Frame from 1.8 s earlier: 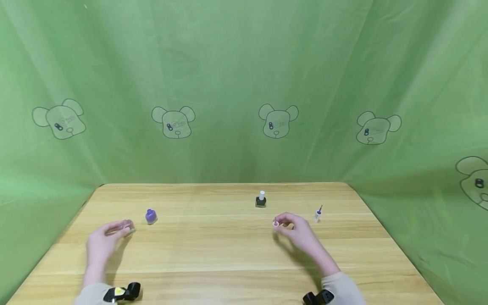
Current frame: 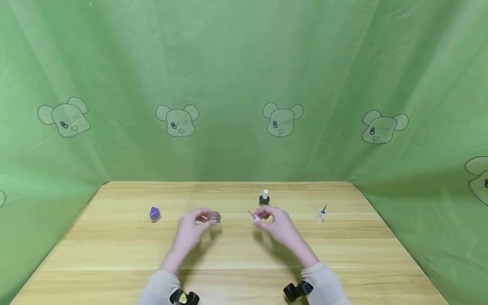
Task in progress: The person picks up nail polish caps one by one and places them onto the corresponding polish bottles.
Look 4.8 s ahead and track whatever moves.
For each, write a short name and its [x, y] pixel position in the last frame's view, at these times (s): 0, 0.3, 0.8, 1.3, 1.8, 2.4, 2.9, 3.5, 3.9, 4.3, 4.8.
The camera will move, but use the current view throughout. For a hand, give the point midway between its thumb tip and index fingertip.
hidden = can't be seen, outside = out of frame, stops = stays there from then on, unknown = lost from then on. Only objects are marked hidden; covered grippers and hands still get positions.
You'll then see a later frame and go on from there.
pinkish-brown nail polish bottle: [215, 218] [223, 222] [229, 226] [232, 227] [234, 228] [237, 232] [238, 233] [235, 229] [234, 227] [237, 228] [238, 229]
white cap with pinkish-brown brush: [256, 218] [254, 218] [251, 219] [250, 221] [249, 222] [247, 227] [246, 230] [240, 223] stops
left hand: [229, 216] [236, 220] [243, 224] [246, 226] [248, 227] [252, 230] [253, 232] [249, 228] [247, 225] [249, 225] [251, 227]
right hand: [265, 218] [261, 218] [258, 219] [258, 222] [258, 223] [256, 228] [256, 230] [261, 210] [257, 212] [253, 216] [252, 218]

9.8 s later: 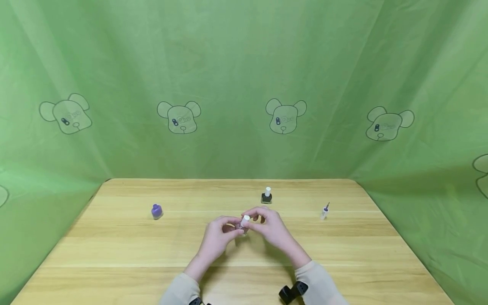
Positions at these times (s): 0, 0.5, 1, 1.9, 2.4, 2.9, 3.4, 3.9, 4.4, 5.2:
pinkish-brown nail polish bottle: [242, 227] [242, 228] [242, 228] [244, 228] [244, 228] [243, 228] [244, 228] [242, 226] [234, 212] [240, 196]
white cap with pinkish-brown brush: [246, 219] [246, 219] [247, 219] [248, 220] [248, 220] [247, 219] [248, 219] [246, 218] [236, 205] [242, 189]
left hand: [255, 225] [256, 225] [256, 226] [256, 227] [256, 227] [256, 226] [256, 226] [254, 223] [246, 209] [252, 194]
right hand: [254, 219] [256, 220] [253, 217] [257, 220] [258, 220] [256, 216] [257, 220] [257, 216] [274, 202] [330, 185]

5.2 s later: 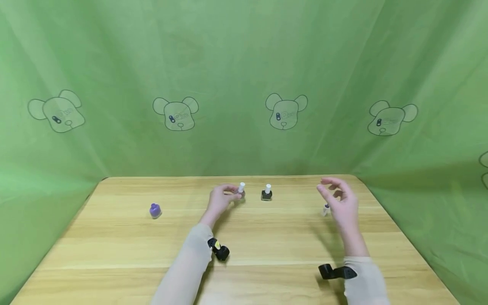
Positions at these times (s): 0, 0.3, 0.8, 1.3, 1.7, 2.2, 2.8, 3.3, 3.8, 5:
purple nail polish bottle: [156, 211] [156, 211] [156, 211] [156, 211] [156, 211] [156, 211] [156, 211] [156, 211] [155, 209] [176, 200]
left hand: [252, 192] [252, 191] [251, 192] [249, 189] [236, 186] [209, 182] [169, 186] [165, 202] [168, 207] [190, 198]
right hand: [332, 183] [346, 181] [348, 185] [347, 191] [342, 198] [337, 204] [336, 206] [336, 206] [336, 206] [337, 202]

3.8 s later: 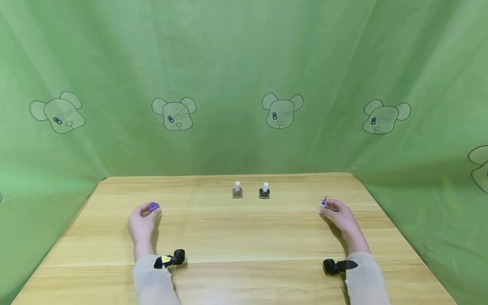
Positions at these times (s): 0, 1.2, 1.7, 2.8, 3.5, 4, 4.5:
purple nail polish bottle: [154, 208] [175, 199] [189, 190] [223, 195] [243, 209] [247, 215] [249, 217]
white cap with purple brush: [323, 205] [324, 202] [321, 195] [296, 194] [278, 200] [275, 205] [273, 209]
left hand: [168, 206] [189, 196] [204, 189] [238, 194] [257, 208] [263, 214] [264, 216]
right hand: [332, 204] [333, 199] [330, 194] [306, 194] [289, 201] [283, 205] [282, 210]

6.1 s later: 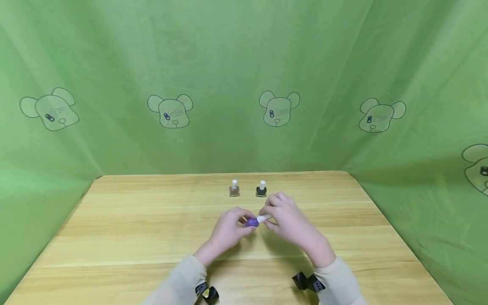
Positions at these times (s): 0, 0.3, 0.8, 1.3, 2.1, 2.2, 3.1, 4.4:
white cap with purple brush: [263, 218] [262, 220] [259, 212] [257, 208] stops
right hand: [274, 219] [273, 221] [271, 206] [268, 206] [267, 200] stops

